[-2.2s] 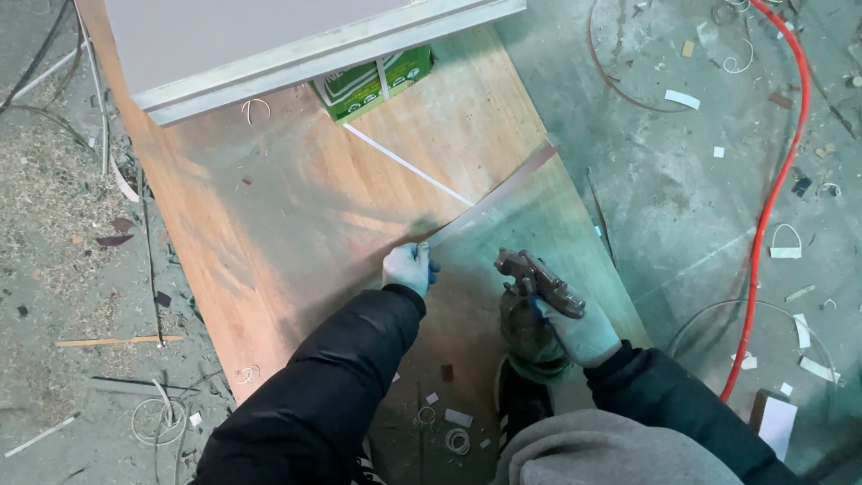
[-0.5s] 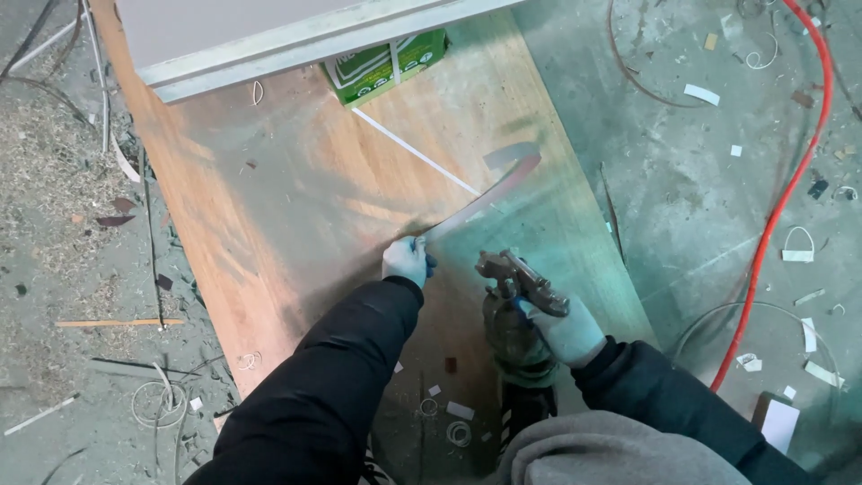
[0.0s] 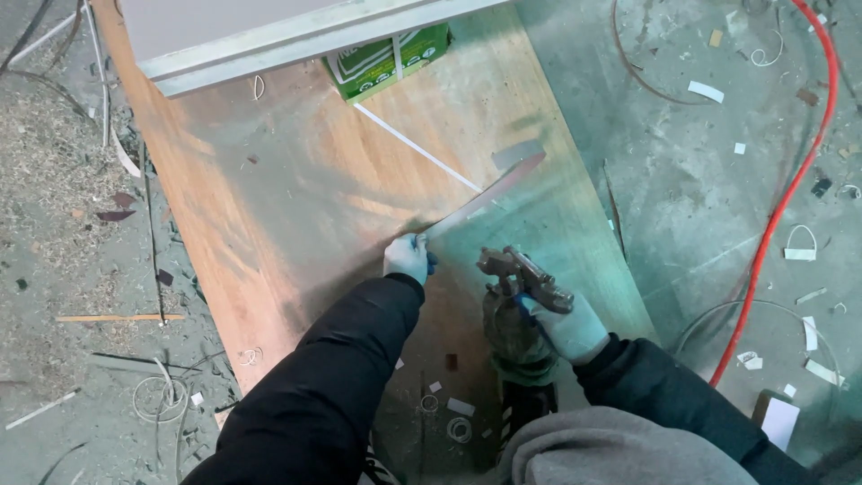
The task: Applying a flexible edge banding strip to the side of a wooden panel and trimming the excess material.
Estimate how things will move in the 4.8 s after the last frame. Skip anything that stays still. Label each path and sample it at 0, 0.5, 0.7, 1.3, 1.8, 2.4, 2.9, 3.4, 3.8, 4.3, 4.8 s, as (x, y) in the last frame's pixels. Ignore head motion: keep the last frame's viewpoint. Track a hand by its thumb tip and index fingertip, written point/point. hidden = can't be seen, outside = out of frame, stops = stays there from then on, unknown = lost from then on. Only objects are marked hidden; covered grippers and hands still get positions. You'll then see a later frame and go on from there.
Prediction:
grey edge banding strip: (485, 199) (492, 196) (487, 202) (478, 201) (471, 202) (471, 202) (473, 195) (482, 190) (481, 189) (472, 191) (463, 192)
metal glue spray gun: (520, 307) (530, 303) (527, 305) (534, 295) (530, 294) (537, 289) (528, 291) (534, 278) (567, 260) (583, 252) (577, 258)
left hand: (423, 238)/(428, 246) (426, 239)/(429, 249) (417, 240)/(423, 251) (411, 235)/(415, 253) (408, 236)/(412, 255) (401, 236)/(404, 253) (404, 234)/(401, 247) (401, 230)/(394, 244) (385, 233)/(380, 250) (371, 236)/(368, 257) (361, 231)/(361, 253)
right hand: (515, 318)/(521, 289) (522, 313)/(529, 287) (523, 311)/(531, 287) (529, 296)/(538, 276) (530, 288)/(540, 272) (537, 278)/(548, 266) (535, 273)/(545, 265) (543, 259)/(553, 255) (564, 247)/(574, 246) (577, 237)/(588, 237) (590, 239)/(609, 235)

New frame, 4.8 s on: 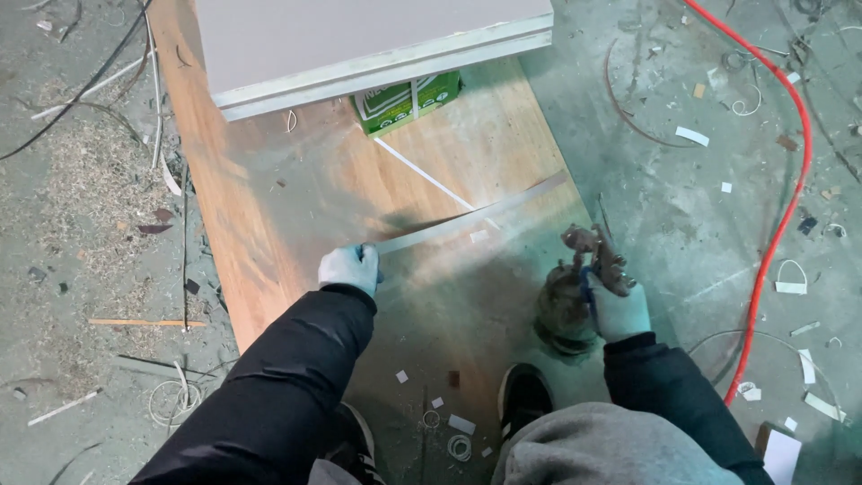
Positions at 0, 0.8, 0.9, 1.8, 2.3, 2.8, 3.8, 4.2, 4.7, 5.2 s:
grey edge banding strip: (471, 218) (463, 221) (465, 221) (453, 217) (461, 212) (480, 200) (476, 201) (472, 203) (466, 208) (459, 211)
metal glue spray gun: (579, 286) (596, 283) (582, 287) (590, 293) (558, 284) (584, 264) (588, 256) (584, 258) (551, 277) (515, 298)
left hand: (376, 250)/(375, 271) (371, 250)/(369, 267) (372, 251)/(369, 267) (377, 255)/(374, 273) (386, 243)/(379, 267) (419, 208)/(407, 228) (414, 218)/(401, 239) (410, 222)/(396, 242) (392, 238)/(382, 257) (383, 246)/(376, 266)
right hand: (592, 268)/(610, 265) (620, 264)/(646, 259) (614, 265)/(639, 260) (620, 272)/(640, 260) (577, 269)/(598, 261) (573, 236)/(582, 233) (592, 227)/(598, 229) (587, 225)/(599, 221) (558, 247)/(572, 238) (507, 268)/(524, 242)

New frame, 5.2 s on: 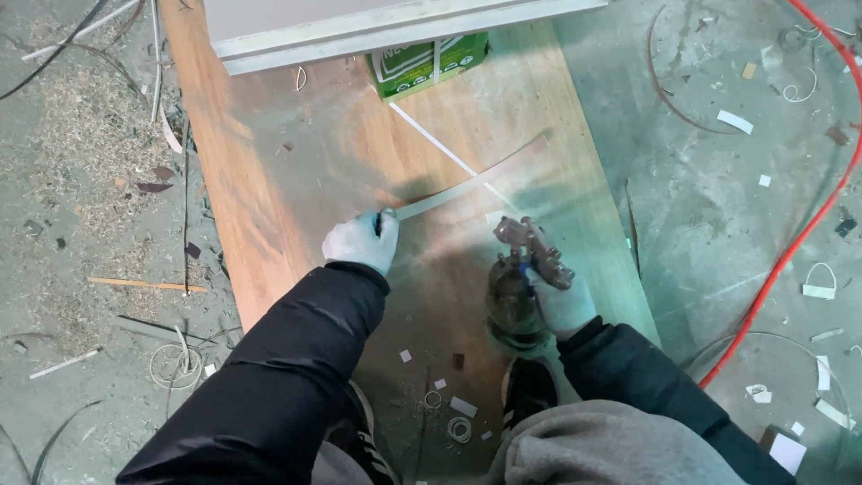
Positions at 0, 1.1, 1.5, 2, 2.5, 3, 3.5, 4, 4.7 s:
grey edge banding strip: (471, 183) (416, 210) (423, 211) (411, 212) (431, 193) (433, 197) (477, 195) (416, 181) (399, 109)
metal glue spray gun: (523, 279) (459, 300) (485, 290) (505, 302) (666, 199) (733, 187) (718, 154) stops
left hand: (390, 216)/(380, 236) (347, 247)/(351, 252) (347, 253)/(348, 256) (357, 244)/(352, 251) (318, 194)/(316, 204) (276, 183)/(287, 223) (307, 160)/(321, 200) (215, 162)/(224, 196) (106, 101)/(110, 89)
right hand: (518, 247)/(537, 221) (458, 316)/(462, 287) (488, 306)/(493, 282) (556, 308)/(557, 281) (685, 217)/(687, 188) (725, 201)/(746, 192) (686, 264)/(764, 218) (643, 239)/(636, 208) outside

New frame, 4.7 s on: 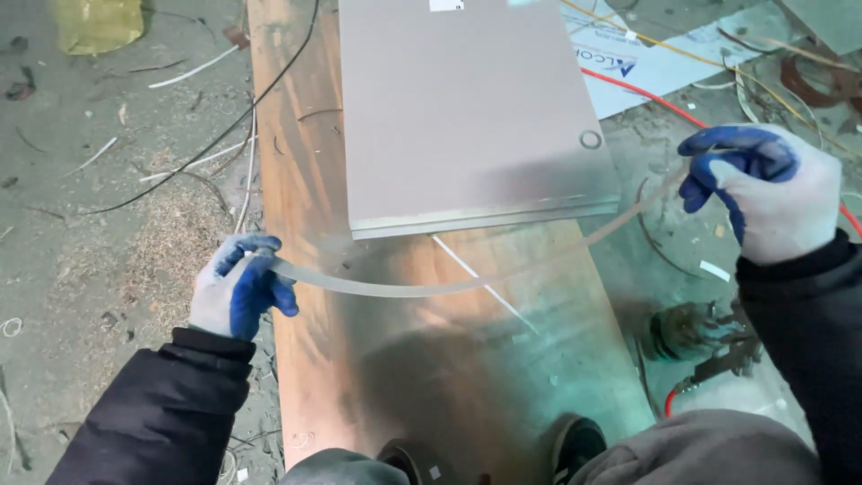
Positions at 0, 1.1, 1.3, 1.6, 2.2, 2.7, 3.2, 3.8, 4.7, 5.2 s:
grey edge banding strip: (485, 280) (525, 193) (525, 200) stops
left hand: (269, 253)/(272, 243) (339, 225)/(321, 221) (337, 235)/(331, 229) (338, 229)/(331, 229) (342, 229)/(338, 229) (343, 230)/(339, 229) (342, 228)/(339, 227) (344, 227)/(338, 227) (345, 224)/(336, 198) (355, 221)/(357, 210)
right hand: (700, 164)/(695, 151) (680, 176)/(702, 167) (678, 189)/(697, 181) (677, 189)/(693, 179) (680, 199)/(699, 190) (683, 201)/(704, 193) (689, 200)/(705, 198) (685, 201)/(701, 197) (680, 201)/(693, 197) (676, 203)/(691, 196)

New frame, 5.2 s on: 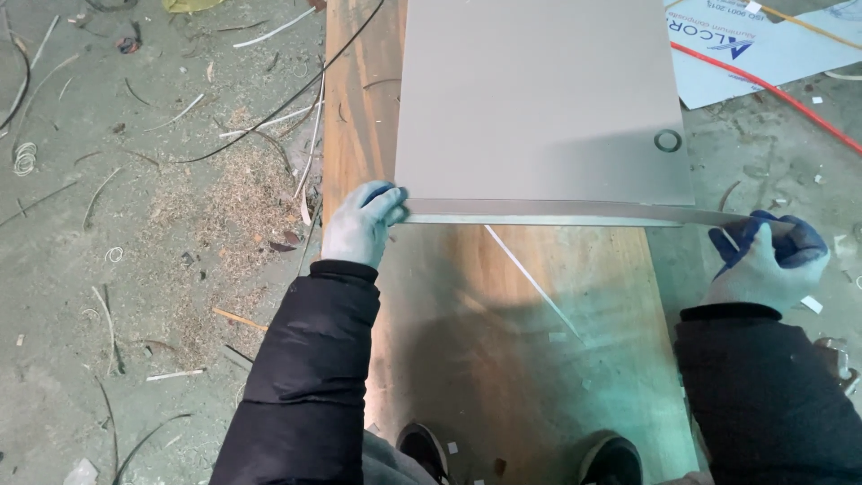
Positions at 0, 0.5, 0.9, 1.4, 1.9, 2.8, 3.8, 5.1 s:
left hand: (399, 206)/(402, 195) (409, 210)/(402, 197) (406, 209)/(427, 193) (445, 221)/(427, 205) (448, 214)/(422, 178) (508, 214)/(494, 195) (516, 217)/(517, 196) (514, 205)/(514, 196)

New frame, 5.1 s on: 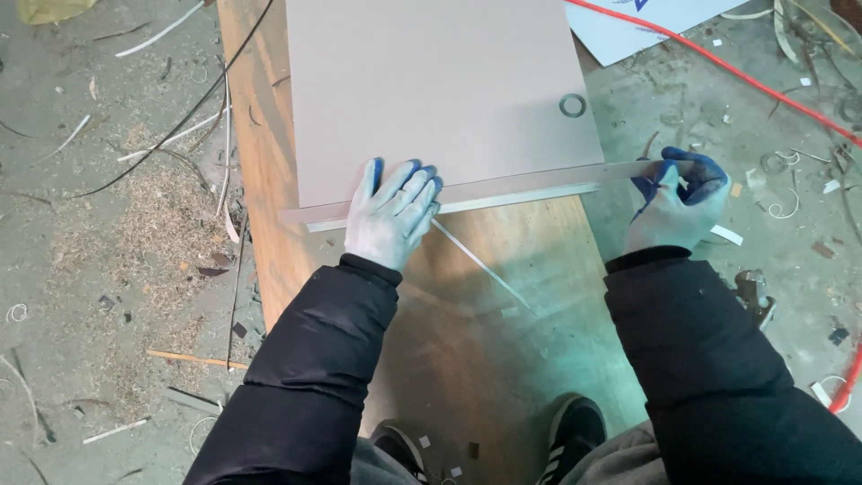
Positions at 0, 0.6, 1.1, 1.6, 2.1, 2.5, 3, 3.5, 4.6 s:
left hand: (432, 193)/(432, 183) (432, 210)/(429, 187) (435, 216)/(433, 188) (454, 192)/(444, 163) (494, 195)/(484, 171) (494, 192)/(482, 176) (492, 196)/(485, 118) (529, 191)/(531, 163) (556, 183)/(538, 142)

